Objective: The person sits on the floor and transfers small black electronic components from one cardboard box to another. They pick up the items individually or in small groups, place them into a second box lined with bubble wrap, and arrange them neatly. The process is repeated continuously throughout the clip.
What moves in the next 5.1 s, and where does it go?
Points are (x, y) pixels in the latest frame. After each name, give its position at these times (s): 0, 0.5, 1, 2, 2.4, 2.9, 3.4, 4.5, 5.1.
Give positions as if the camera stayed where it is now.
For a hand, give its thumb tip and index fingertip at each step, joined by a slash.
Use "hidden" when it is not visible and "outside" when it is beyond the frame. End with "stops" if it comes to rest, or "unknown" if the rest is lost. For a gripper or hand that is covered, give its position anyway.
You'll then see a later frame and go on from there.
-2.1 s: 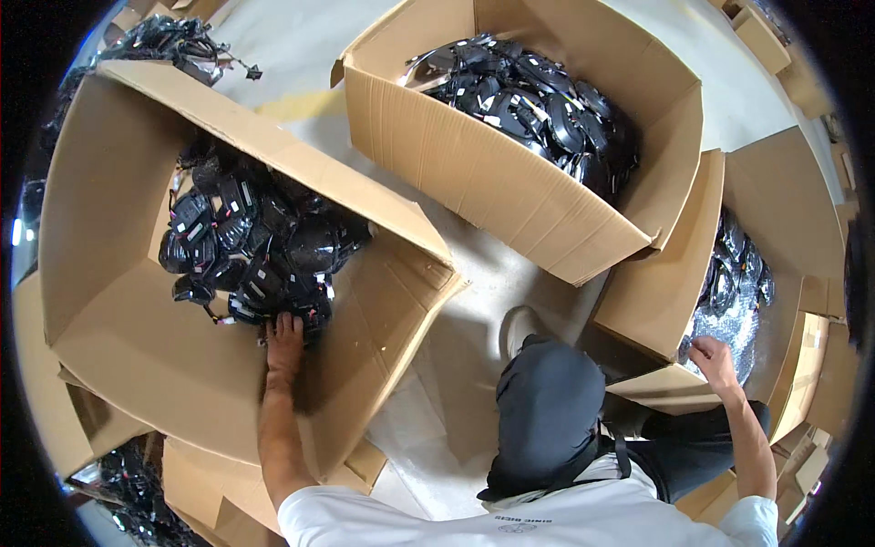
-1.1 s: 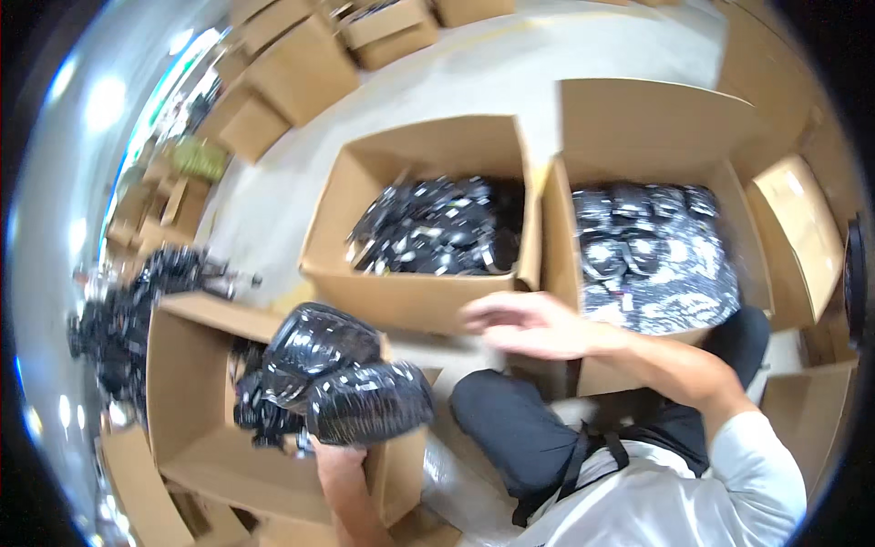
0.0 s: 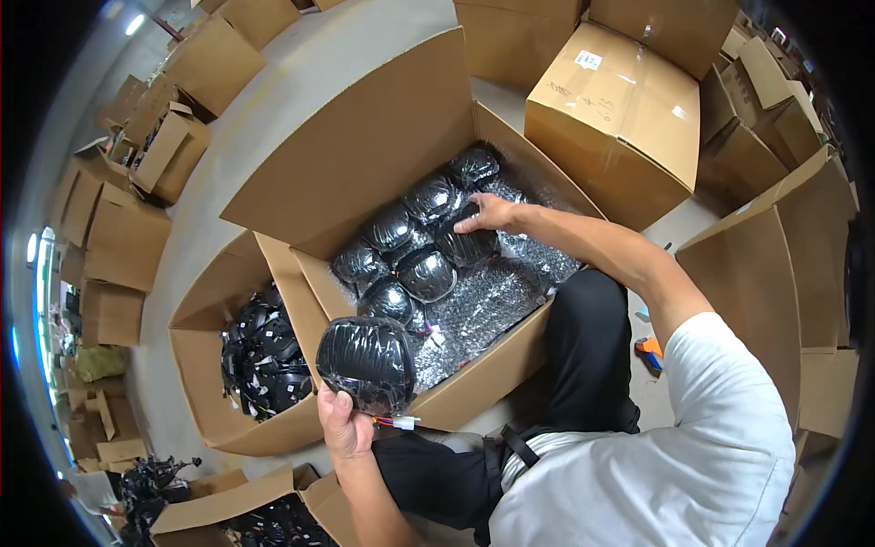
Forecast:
black plastic-wrapped component: (366, 362) (370, 351) (385, 310) (514, 200) stops
black plastic-wrapped component: hidden hidden hidden hidden hidden hidden hidden (393, 465) (420, 358)
black plastic-wrapped component: hidden hidden hidden hidden (327, 534) (317, 544) outside (329, 477) (319, 430)
left hand: (345, 395)/(340, 354) (346, 384)/(342, 344) (377, 340)/(372, 312) outside (323, 517)/(340, 518) (320, 507)/(307, 507) outside (260, 488)/(249, 447) (257, 451)/(257, 409)
right hand: (454, 226)/(464, 206) (462, 226)/(465, 197) (421, 311)/(407, 288) (525, 203)/(518, 190) (489, 264)/(482, 250) (499, 292)/(494, 270) (467, 336)/(451, 319) (399, 428)/(356, 430) (422, 351)/(429, 327)

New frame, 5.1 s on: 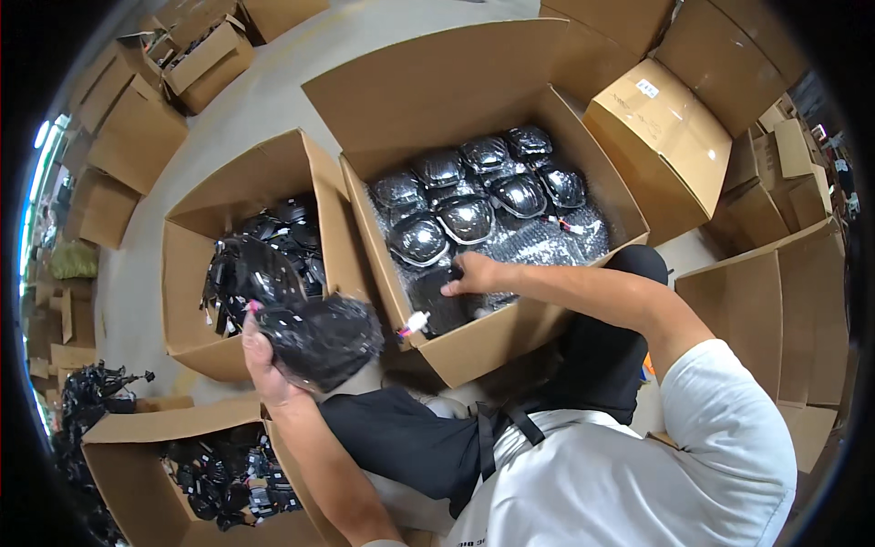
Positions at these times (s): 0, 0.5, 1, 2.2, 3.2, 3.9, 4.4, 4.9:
black plastic-wrapped component: (268, 276) (351, 248) (488, 99) (540, 237) hidden (548, 248) stops
black plastic-wrapped component: (323, 342) (392, 358) (388, 273) (494, 269) hidden (496, 272) stops
black plastic-wrapped component: hidden hidden hidden hidden (275, 470) (260, 446) (238, 405) (572, 174)
left hand: (252, 342)/(264, 295) (311, 331)/(336, 273) (351, 274)/(355, 237) (492, 296)/(490, 274) (265, 477)/(256, 481) (241, 486)/(241, 491) (218, 444)/(194, 425) (567, 239)/(550, 218)
right hand: (442, 293)/(450, 274) (395, 211)/(346, 217) (491, 133)/(506, 98) (554, 222)/(550, 221) (608, 233)/(614, 227) (563, 217)/(566, 210) (355, 436)/(320, 415) (601, 156)/(585, 161)

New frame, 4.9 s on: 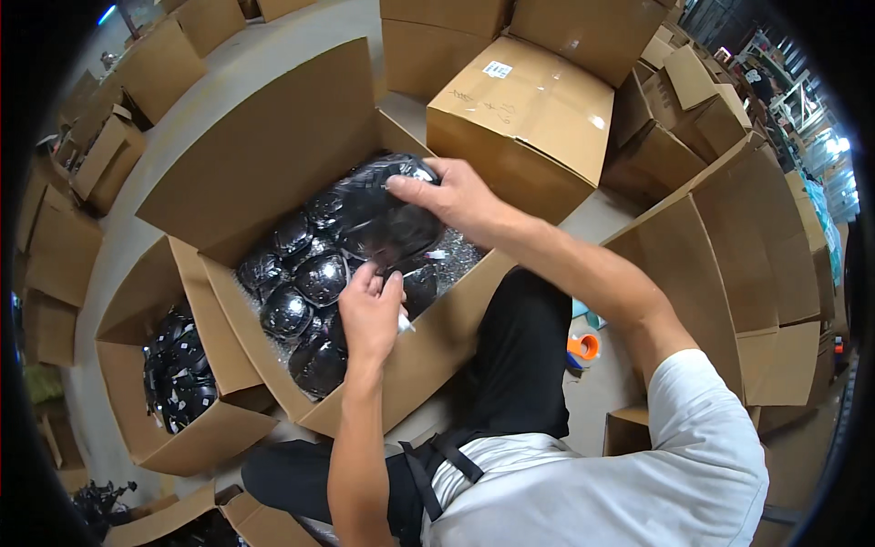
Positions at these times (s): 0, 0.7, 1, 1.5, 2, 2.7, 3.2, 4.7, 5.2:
black plastic-wrapped component: (386, 209) (454, 249) (457, 234) (457, 220) (451, 252) (451, 252) (451, 252) hidden hidden
clear bubble wrap sheet: hidden hidden (340, 525) (375, 527) (357, 541) (235, 429) (227, 170) (343, 255) (332, 260)
left hand: (401, 279)/(384, 260) (316, 440)/(311, 429) (336, 536)/(335, 534) (425, 521)/(423, 530) outside (163, 502)/(158, 497) (184, 339)/(183, 329) (251, 509)/(231, 501) (256, 516)/(249, 513)
right hand: (396, 183)/(392, 191) (465, 258)/(457, 232) (473, 244)/(450, 215) (475, 228)/(465, 211) (414, 253)/(406, 241) (180, 304)/(181, 300) (414, 114)/(410, 113) (481, 219)/(496, 225) (483, 219)/(498, 226)

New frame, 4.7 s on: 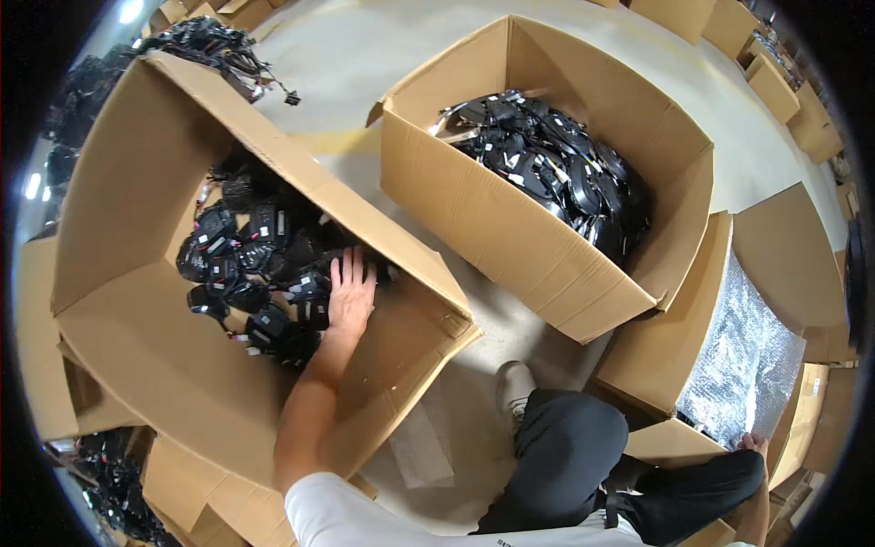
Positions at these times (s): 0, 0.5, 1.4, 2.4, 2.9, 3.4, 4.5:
black plastic-wrapped component: hidden (339, 278) (733, 315) (727, 270) stops
black plastic-wrapped component: hidden (312, 293) (777, 265) (779, 387) (791, 362) (731, 291) (743, 288)
left hand: (371, 297)/(368, 266) (356, 302)/(354, 289) (752, 274)/(730, 216) (741, 358)/(735, 331) (754, 333)/(742, 306) (739, 326)/(730, 307) (296, 248)/(293, 257)
right hand: (748, 432)/(743, 442) (746, 431)/(741, 443) (775, 370)/(766, 308) (744, 396)/(722, 353) (767, 362)/(743, 324) (726, 297)/(729, 280) (744, 367)/(742, 367)

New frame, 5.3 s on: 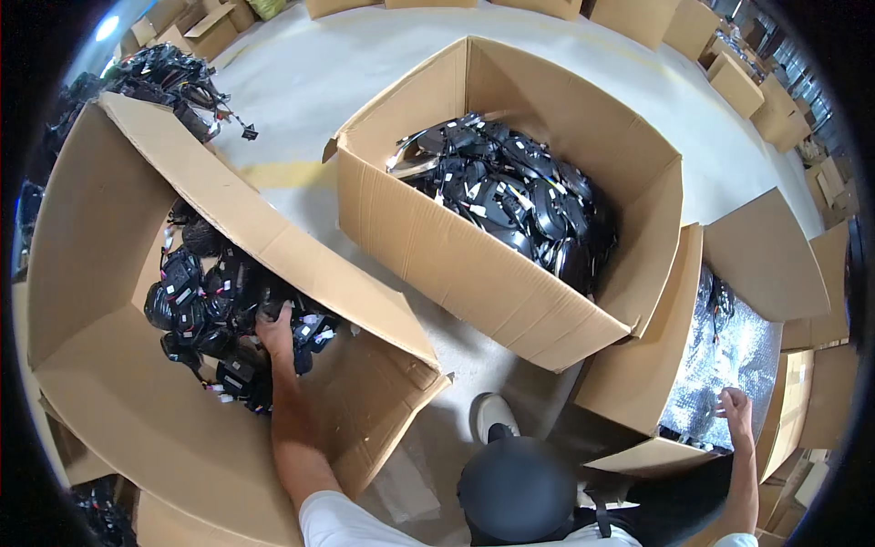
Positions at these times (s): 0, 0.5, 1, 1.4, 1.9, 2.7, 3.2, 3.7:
black plastic-wrapped component: (273, 301) (258, 326) (499, 528) (686, 400) (771, 350) (756, 333) (767, 340) (767, 340)
black plastic-wrapped component: hidden hidden hidden (269, 319) (327, 330) (590, 355) (769, 417) (748, 326)
black plastic-wrapped component: hidden hidden hidden hidden hidden (571, 292) (777, 343) (697, 354)
left hand: (284, 301)/(274, 300) (273, 328)/(267, 325) outside/(443, 512) (289, 341)/(287, 338) (286, 303)/(277, 301) (589, 353)/(564, 297) (756, 400)/(755, 368) (697, 370)/(690, 359)
right hand: (726, 393)/(722, 392) (729, 379)/(724, 377) (551, 541)/(537, 433) (707, 434)/(689, 369) (788, 359)/(781, 348) (748, 334)/(751, 320) (763, 449)/(774, 378) (753, 328)/(756, 330)

